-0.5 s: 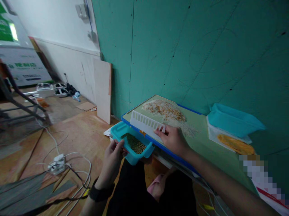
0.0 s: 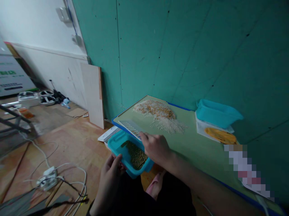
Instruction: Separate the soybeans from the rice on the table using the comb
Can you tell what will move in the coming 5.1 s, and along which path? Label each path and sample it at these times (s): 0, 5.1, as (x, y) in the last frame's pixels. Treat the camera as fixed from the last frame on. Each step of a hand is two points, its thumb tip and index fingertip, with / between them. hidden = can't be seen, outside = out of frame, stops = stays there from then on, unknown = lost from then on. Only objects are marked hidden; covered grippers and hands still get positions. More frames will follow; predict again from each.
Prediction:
white slotted plastic comb: (132, 129) (164, 112)
right hand: (145, 139)/(141, 135) (169, 114)/(170, 120)

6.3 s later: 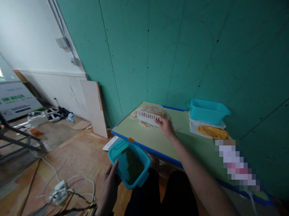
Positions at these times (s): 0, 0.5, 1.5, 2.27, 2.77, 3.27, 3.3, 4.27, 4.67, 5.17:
white slotted plastic comb: (149, 118) (146, 121) (144, 122) (143, 123) (141, 125) (140, 126) (140, 126) (140, 127) (140, 128) (138, 129)
left hand: (121, 161)/(121, 163) (120, 162)/(121, 164) (120, 162)/(119, 170) (120, 163)/(119, 170) (120, 162)/(119, 170) (120, 163)/(118, 170) (120, 163)/(118, 170) (120, 163)/(118, 170) (120, 163)/(117, 172) (117, 161)/(118, 165)
right hand: (155, 120)/(156, 124) (153, 122)/(154, 125) (151, 123)/(152, 126) (149, 124)/(151, 127) stops

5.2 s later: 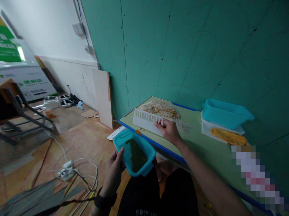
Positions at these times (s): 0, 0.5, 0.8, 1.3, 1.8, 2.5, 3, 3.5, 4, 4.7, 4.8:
white slotted plastic comb: (148, 122) (147, 125) (149, 122) (157, 120) (154, 121) (160, 117) (157, 119) (155, 120) (155, 119) (153, 122) (152, 124)
teal plastic container with soybeans: (135, 152) (135, 151) (135, 152) (143, 158) (143, 158) (143, 159) (143, 159) (143, 158) stops
left hand: (124, 150)/(124, 154) (124, 148)/(124, 155) (125, 150)/(126, 154) (132, 154)/(134, 158) (132, 154)/(133, 160) (133, 154)/(133, 160) (133, 154)/(134, 159) (132, 154)/(133, 159) (133, 154)/(134, 159) (131, 154)/(133, 159) (131, 154)/(132, 160)
right hand: (156, 123)/(158, 128) (153, 127)/(154, 130) (157, 122)/(158, 125) (166, 116)/(167, 116) (161, 119)/(162, 118) (167, 115)/(169, 115) (165, 116)/(166, 116) (163, 117)/(163, 116) (163, 117)/(164, 116) (160, 121)/(161, 119) (159, 123)/(161, 120)

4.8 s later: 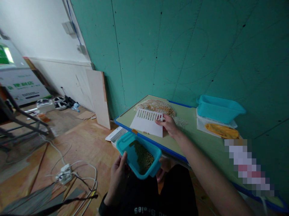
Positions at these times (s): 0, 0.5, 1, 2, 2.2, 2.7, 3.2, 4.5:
white slotted plastic comb: (148, 122) (146, 122) (159, 114) (153, 118) (152, 119) (150, 120) (149, 122) (176, 143)
teal plastic container with soybeans: (139, 155) (140, 154) (140, 155) (140, 155) (140, 155) (138, 155) (138, 154) (144, 158)
right hand: (155, 121)/(156, 118) (155, 121)/(156, 117) (165, 113)/(166, 113) (159, 115)/(161, 115) (159, 115)/(160, 115) (158, 117)/(158, 116) (156, 119)/(157, 117) (183, 151)/(186, 151)

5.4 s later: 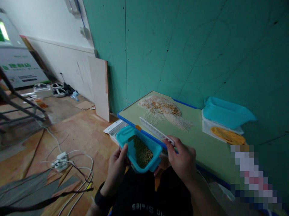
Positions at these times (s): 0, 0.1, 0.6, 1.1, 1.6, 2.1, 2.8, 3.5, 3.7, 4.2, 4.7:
white slotted plastic comb: (156, 131) (150, 131) (141, 119) (154, 120) (171, 116) (183, 120) (172, 120) (160, 109) (159, 109) (156, 107) (154, 107)
teal plastic container with soybeans: (139, 149) (139, 150) (143, 156) (143, 155) (143, 155) (142, 155) (143, 156) (137, 152) (135, 151) stops
left hand: (127, 145)/(128, 154) (128, 146)/(128, 155) (133, 151)/(132, 158) (133, 151)/(132, 159) (133, 152)/(131, 161) (132, 152)/(131, 160) (133, 151)/(132, 160) (127, 150)/(126, 157) (125, 148)/(123, 158) stops
right hand: (166, 142)/(164, 139) (162, 141)/(158, 137) (146, 129)/(142, 124) (163, 131)/(157, 126) (180, 128)/(177, 123) (190, 125)/(190, 123) (178, 123)/(180, 126) (165, 112)/(165, 112) (164, 112)/(164, 112) (162, 112)/(162, 112) (160, 109)/(160, 111)

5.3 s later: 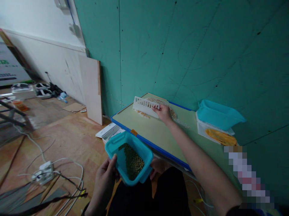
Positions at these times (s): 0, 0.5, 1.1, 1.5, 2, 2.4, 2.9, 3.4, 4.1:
white slotted plastic comb: (146, 107) (145, 107) (143, 108) (143, 106) (141, 109) (141, 112) (142, 116) (146, 121) (141, 123)
teal plastic container with soybeans: (129, 158) (129, 157) (129, 157) (129, 157) (119, 153) (115, 152) (120, 153) (124, 156) (126, 156)
left hand: (118, 155)/(115, 167) (117, 156)/(115, 167) (117, 156)/(116, 166) (116, 156)/(115, 167) (106, 153)/(105, 163) (102, 152)/(101, 161) (106, 153)/(104, 164) (110, 154)/(107, 164) (112, 154)/(110, 165)
right hand: (152, 108)/(152, 108) (150, 108)/(151, 109) (149, 109)/(149, 109) (149, 107)/(149, 108) (147, 110)/(148, 111) (148, 112)/(150, 112) (150, 116)/(153, 117) (154, 121)/(157, 121) (150, 125)/(150, 127)

